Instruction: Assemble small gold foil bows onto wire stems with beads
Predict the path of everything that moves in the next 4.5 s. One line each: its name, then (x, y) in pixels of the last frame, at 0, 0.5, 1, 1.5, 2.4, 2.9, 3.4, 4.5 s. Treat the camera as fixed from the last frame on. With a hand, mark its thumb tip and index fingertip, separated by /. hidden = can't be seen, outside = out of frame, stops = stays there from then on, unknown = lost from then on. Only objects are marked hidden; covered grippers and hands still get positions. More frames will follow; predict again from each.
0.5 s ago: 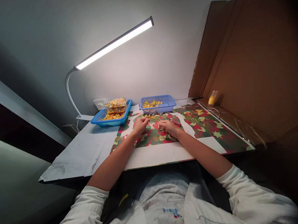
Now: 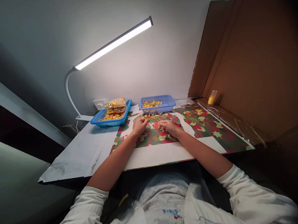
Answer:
left hand: (147, 121)/(143, 124) (147, 122)/(144, 125) (147, 122)/(145, 125) (159, 122)/(158, 128) (156, 119)/(156, 124) (152, 118)/(153, 123) (155, 118)/(154, 123) (170, 136)/(169, 140)
right hand: (160, 126)/(159, 129) (161, 125)/(160, 129) (163, 124)/(163, 126) (161, 124)/(160, 126) (173, 119)/(173, 119) (159, 119)/(158, 125) (159, 119)/(160, 126) (156, 127)/(156, 128)

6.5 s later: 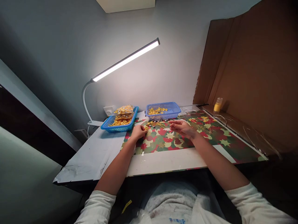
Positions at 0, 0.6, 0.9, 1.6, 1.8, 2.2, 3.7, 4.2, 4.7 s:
gold foil bow piece on a thin stem: (146, 128) (159, 127) (163, 127) (162, 128) stops
left hand: (149, 131)/(145, 132) (160, 127)/(158, 125) (162, 130)/(160, 125) stops
right hand: (171, 125)/(169, 123) (166, 126)/(168, 128) (165, 129)/(165, 132) stops

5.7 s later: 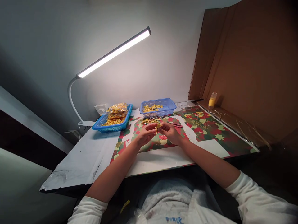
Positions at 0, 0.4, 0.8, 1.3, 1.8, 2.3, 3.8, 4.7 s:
left hand: (156, 131)/(157, 125) (159, 130)/(158, 123) (160, 130)/(160, 123) (161, 131)/(160, 122) (155, 134)/(156, 125) (152, 128)/(156, 124) (156, 123)/(155, 124) (155, 123)/(153, 124)
right hand: (157, 129)/(160, 131) (162, 125)/(161, 125) (159, 128)/(159, 128) (159, 127)/(158, 129) (182, 108)/(182, 110) (174, 112)/(174, 113) (159, 124)/(160, 126) (158, 125)/(159, 128)

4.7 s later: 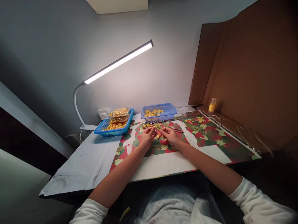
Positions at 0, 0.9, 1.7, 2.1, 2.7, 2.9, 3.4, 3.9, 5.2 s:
gold foil bow piece on a thin stem: (157, 136) (158, 136) (160, 134) (164, 135) (165, 137) (165, 137) (165, 137) (164, 137) (162, 131)
left hand: (156, 127)/(154, 129) (159, 130)/(158, 130) (159, 127)/(158, 129) (162, 136)/(161, 136) (164, 136)/(161, 139) (163, 135)/(160, 139) (162, 137)/(161, 138) (162, 136)/(159, 138) (162, 131)/(159, 133)
right hand: (159, 130)/(160, 133) (160, 130)/(160, 132) (159, 131)/(159, 134) (171, 119)/(170, 125) (176, 116)/(178, 124) (176, 116)/(178, 124) (173, 118)/(171, 122) (172, 119)/(170, 122) (163, 128)/(163, 133)

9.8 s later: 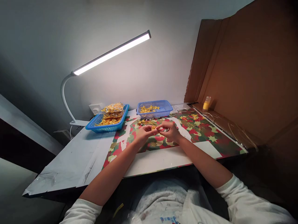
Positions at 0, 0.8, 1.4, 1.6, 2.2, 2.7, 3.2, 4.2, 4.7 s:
gold foil bow piece on a thin stem: (156, 129) (158, 132) (161, 143) (164, 145) (167, 147) (165, 144) stops
left hand: (157, 130)/(155, 129) (160, 134)/(158, 132) (156, 147)/(157, 147) (161, 149)/(159, 147) (165, 151)/(164, 152) (162, 137)/(161, 137) (138, 121)/(138, 124) (141, 121)/(142, 122) (139, 117)/(139, 119)
right hand: (160, 130)/(157, 129) (166, 99)/(166, 99) (156, 114)/(157, 115) (157, 116)/(157, 116) (158, 117)/(157, 117) (156, 118)/(157, 118) (162, 117)/(160, 116) (163, 122)/(161, 122) (163, 123)/(161, 123)

